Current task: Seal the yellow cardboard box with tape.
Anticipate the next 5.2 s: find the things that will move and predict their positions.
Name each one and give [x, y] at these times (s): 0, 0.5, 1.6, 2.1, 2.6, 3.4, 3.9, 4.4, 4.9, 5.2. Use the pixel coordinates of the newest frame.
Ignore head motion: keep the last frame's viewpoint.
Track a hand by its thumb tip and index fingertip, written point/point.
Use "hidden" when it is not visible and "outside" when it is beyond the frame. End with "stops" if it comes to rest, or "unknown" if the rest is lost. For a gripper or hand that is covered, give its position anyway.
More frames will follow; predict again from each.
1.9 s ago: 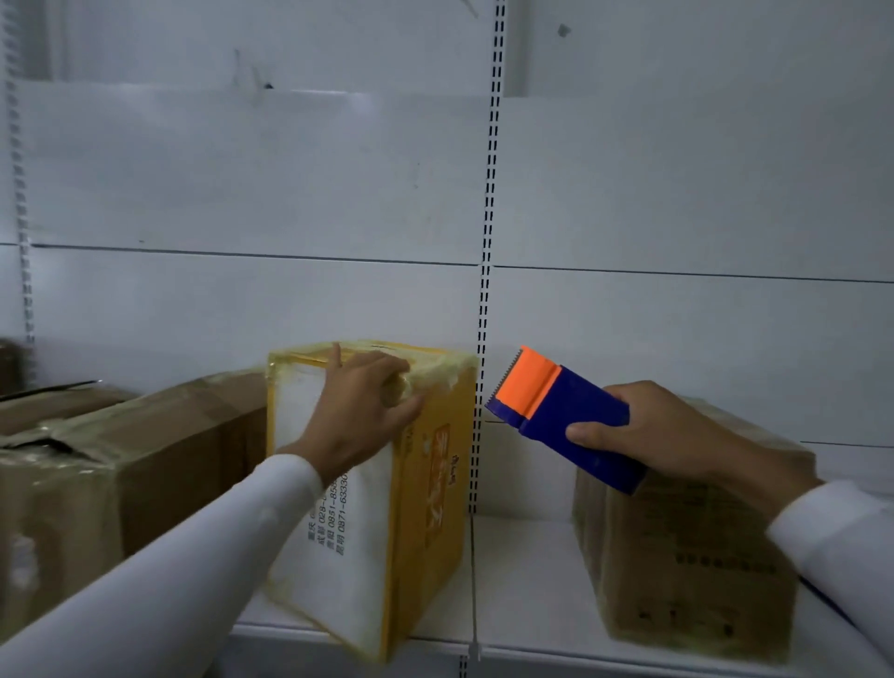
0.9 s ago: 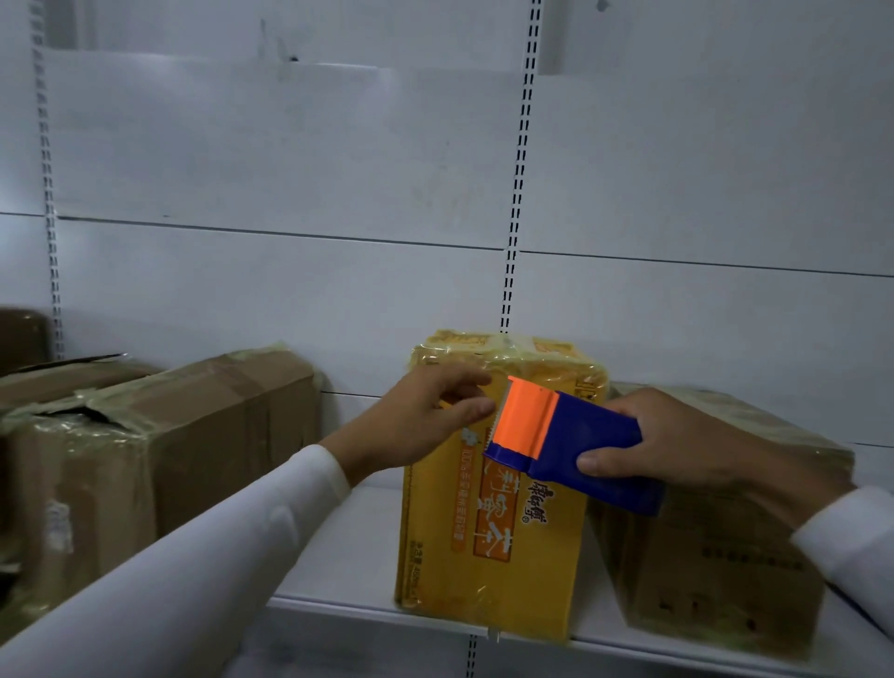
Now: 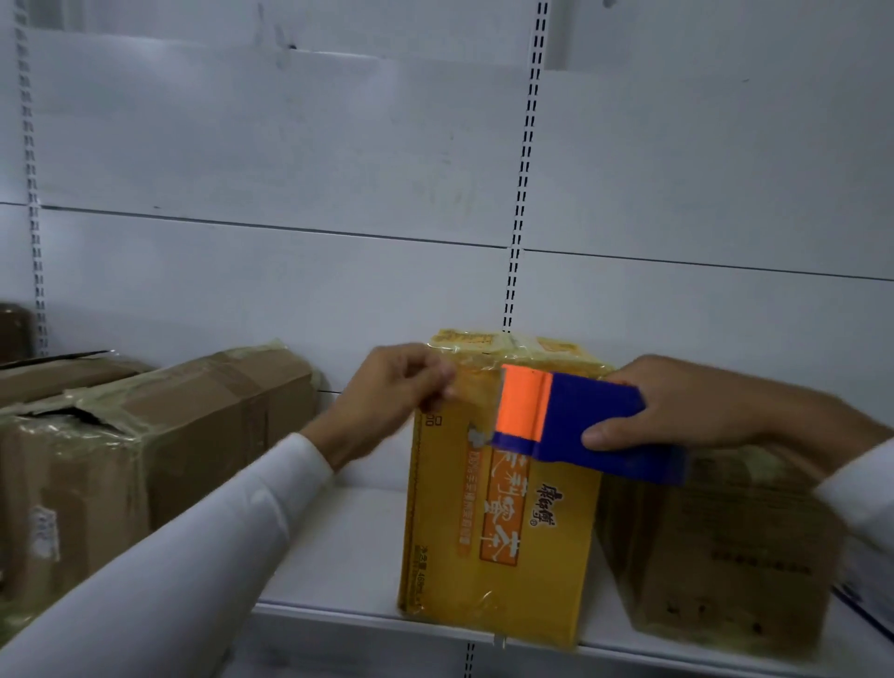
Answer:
blue and orange tape dispenser: [584, 422] [678, 373] [660, 387] [675, 385] [737, 395] [732, 388] [759, 412] [742, 413] [567, 469] [319, 491]
left hand: [446, 369]/[452, 382] [401, 332]/[407, 344] [460, 347]/[461, 334] [555, 368]/[553, 354] [603, 376]/[567, 352] [654, 375]/[592, 361] [633, 359]/[592, 365] [553, 425]/[531, 380] [360, 547]/[370, 472] [66, 586]/[112, 501]
right hand: [590, 433]/[601, 433] [677, 367]/[675, 380] [648, 391]/[677, 403] [675, 384]/[692, 394] [718, 395]/[742, 408] [700, 388]/[762, 389] [736, 410]/[785, 429] [740, 412]/[765, 436] [543, 472]/[601, 500] [286, 500]/[352, 518]

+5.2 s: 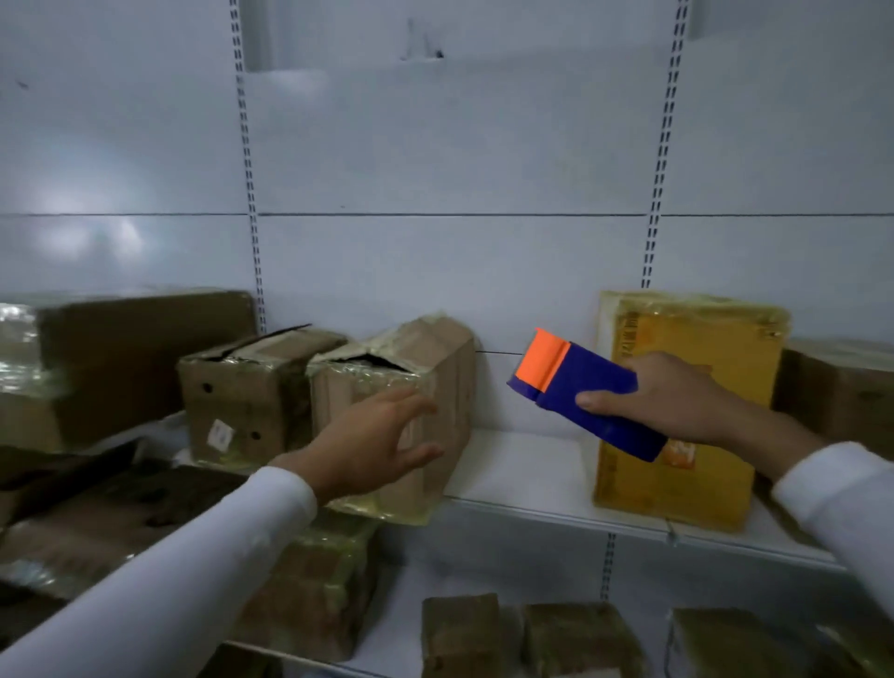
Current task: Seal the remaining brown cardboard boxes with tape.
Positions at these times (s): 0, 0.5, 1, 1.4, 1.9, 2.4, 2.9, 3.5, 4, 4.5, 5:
blue and orange tape dispenser: [588, 393] [495, 345] [502, 350] [501, 358] [499, 370] [514, 388] [512, 402] [489, 410] [483, 412] [493, 415] [441, 401]
brown cardboard box with 0947 label: [395, 412] [391, 420] [401, 421] [396, 421] [394, 427] [431, 433] [449, 418] [441, 408] [440, 409] [436, 410] [395, 400]
left hand: [443, 446]/[439, 403] [384, 371]/[377, 345] [413, 379]/[408, 362] [364, 403]/[391, 372] [385, 366]/[377, 358] [364, 377]/[394, 353] [369, 376]/[388, 342] [372, 386]/[385, 380] [388, 359]/[397, 338] [388, 380]/[389, 346] [344, 352]/[353, 345]
right hand: [572, 396]/[610, 412] [485, 351]/[511, 361] [488, 349]/[519, 366] [486, 357]/[515, 372] [485, 367]/[514, 380] [499, 383]/[528, 396] [498, 401]/[522, 410] [478, 409]/[498, 419] [468, 413]/[493, 421] [478, 414]/[505, 427] [426, 402]/[455, 410]

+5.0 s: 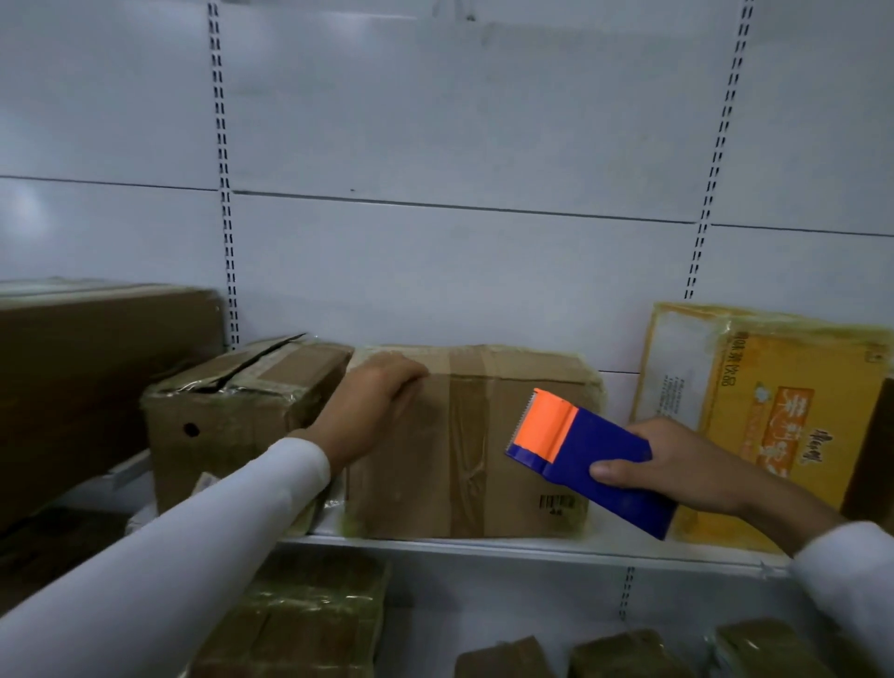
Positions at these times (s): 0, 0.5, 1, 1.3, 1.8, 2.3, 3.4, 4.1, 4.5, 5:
blue and orange tape dispenser: [592, 459] [589, 493] [571, 516] [571, 516] [551, 507] [586, 502] [578, 355] [525, 320] [519, 334] [516, 336]
left hand: [419, 387]/[426, 376] [462, 458]/[481, 444] [485, 479]/[511, 475] [483, 479]/[504, 480] [471, 468]/[480, 480] [419, 442]/[441, 465] [371, 328]/[374, 339] [346, 325]/[344, 339] [354, 344]/[345, 356] [357, 354]/[355, 358]
right hand: [596, 466]/[594, 465] [590, 501]/[591, 502] [577, 537]/[571, 516] [578, 538]/[570, 515] [555, 525]/[550, 505] [585, 515]/[586, 500] [579, 353]/[577, 357] [515, 320]/[525, 334] [508, 333]/[518, 349] [508, 336]/[519, 353]

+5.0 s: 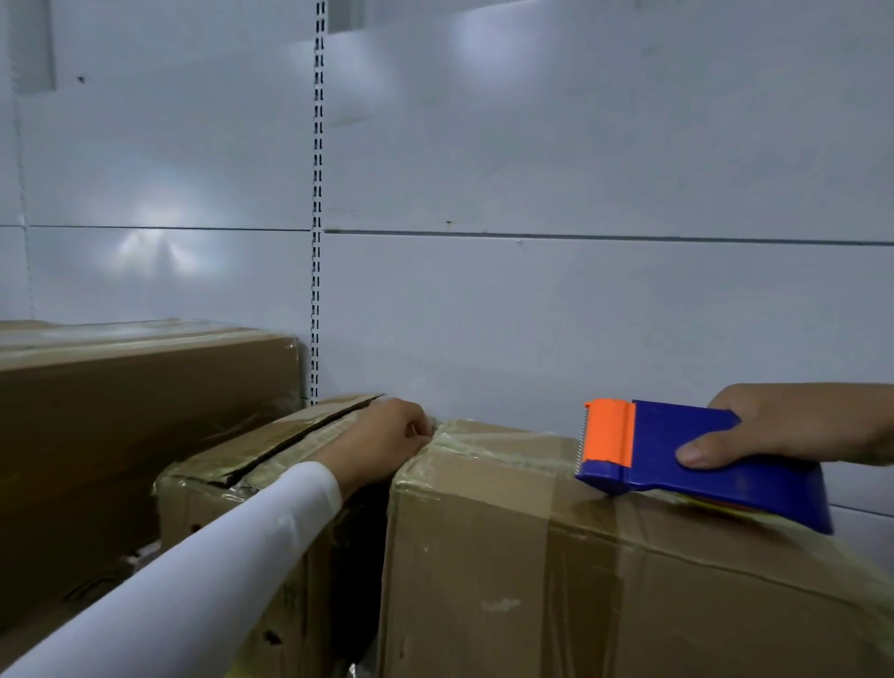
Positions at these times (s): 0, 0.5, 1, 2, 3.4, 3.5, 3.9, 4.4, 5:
blue and orange tape dispenser: [696, 457] [688, 459] outside outside outside outside outside outside hidden
brown cardboard box with 0947 label: [608, 580] [608, 580] [608, 580] [608, 580] [608, 580] [608, 580] [549, 642] outside outside
left hand: [429, 440]/[426, 446] [511, 437]/[504, 453] [504, 445]/[504, 436] [669, 506]/[666, 484] [855, 576]/[810, 584] [891, 602]/[812, 555] [888, 624]/[842, 585] outside outside/[739, 614]
right hand: [683, 464]/[696, 483] [672, 459]/[702, 483] [881, 496]/outside outside outside outside outside outside unknown

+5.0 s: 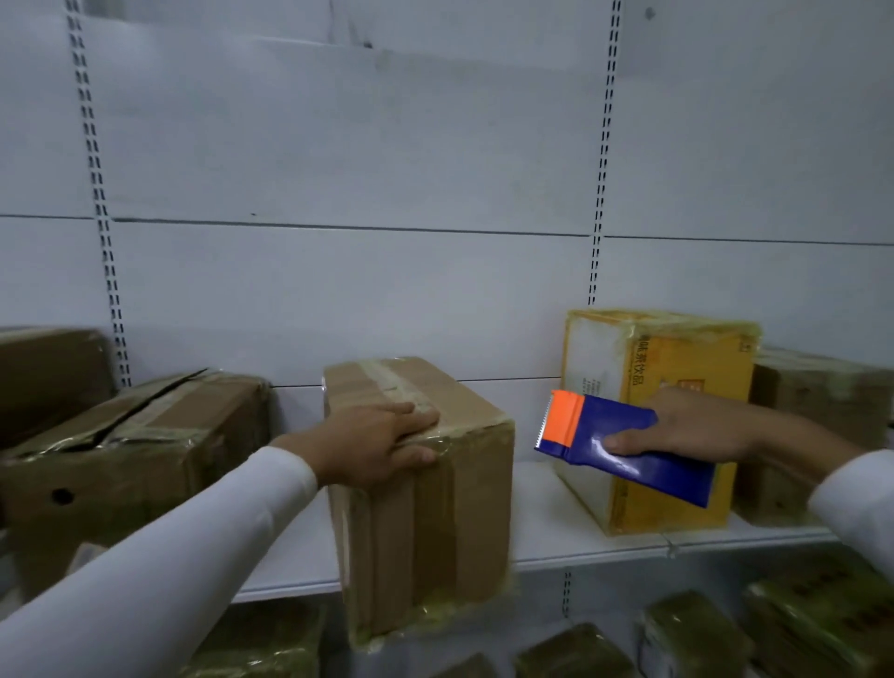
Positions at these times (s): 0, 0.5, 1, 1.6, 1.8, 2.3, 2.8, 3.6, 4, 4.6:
blue and orange tape dispenser: [624, 443] [619, 457] [554, 460] [520, 471] [509, 463] [591, 416] [575, 423] [572, 424] [571, 425] [624, 415]
brown cardboard box with 0947 label: [419, 496] [441, 486] [442, 484] [442, 484] [442, 484] [442, 484] [442, 484] [442, 484] [442, 484] [417, 485]
left hand: [435, 452]/[441, 408] [446, 439]/[445, 403] [459, 442]/[472, 421] [432, 456]/[440, 467] [413, 438]/[423, 457] [331, 425]/[339, 439] [354, 430]/[347, 438] [382, 435]/[379, 417] [466, 439]/[462, 396] [437, 443]/[435, 410]
right hand: [601, 433]/[635, 448] [606, 454]/[617, 464] [558, 474]/[551, 463] [525, 483]/[508, 466] [512, 477]/[506, 465] [586, 420]/[599, 423] [569, 432]/[576, 429] [564, 428]/[575, 430] [563, 430]/[564, 429] [614, 419]/[629, 422]

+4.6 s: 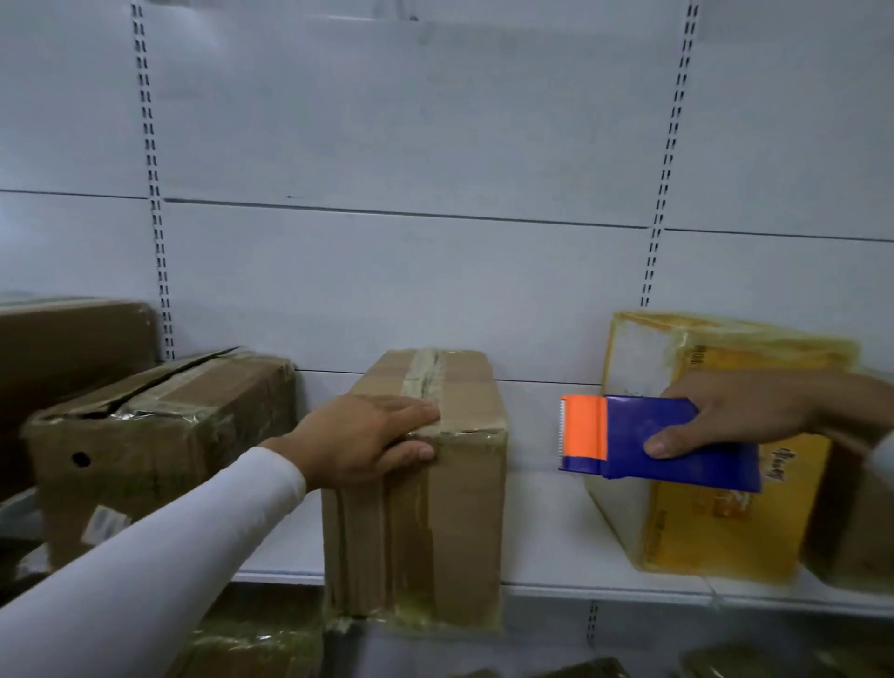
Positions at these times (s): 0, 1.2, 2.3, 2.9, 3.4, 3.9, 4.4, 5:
blue and orange tape dispenser: [657, 439] [621, 480] [667, 471] [712, 482] [695, 488] [680, 495] [702, 515] [669, 506]
brown cardboard box with 0947 label: [416, 489] [401, 488] [403, 482] [385, 489] [393, 489] [414, 533] [477, 538] [460, 497]
small brown cardboard box with round holes: [156, 454] [156, 454] [156, 454] [156, 454] [156, 454] [150, 476] [227, 487] [247, 466]
left hand: [433, 448]/[441, 411] [499, 434]/[479, 434] [478, 434]/[470, 370] [422, 444]/[419, 417] [521, 445]/[517, 438] [497, 495]/[520, 458] [483, 484]/[510, 462] [391, 439]/[418, 416]
right hand: [643, 443]/[663, 449] [585, 475]/[639, 485] [643, 470]/[663, 474] [699, 479]/[712, 485] [686, 489]/[694, 493] [679, 492]/[682, 505] [698, 514]/[701, 524] [671, 505]/[663, 509]

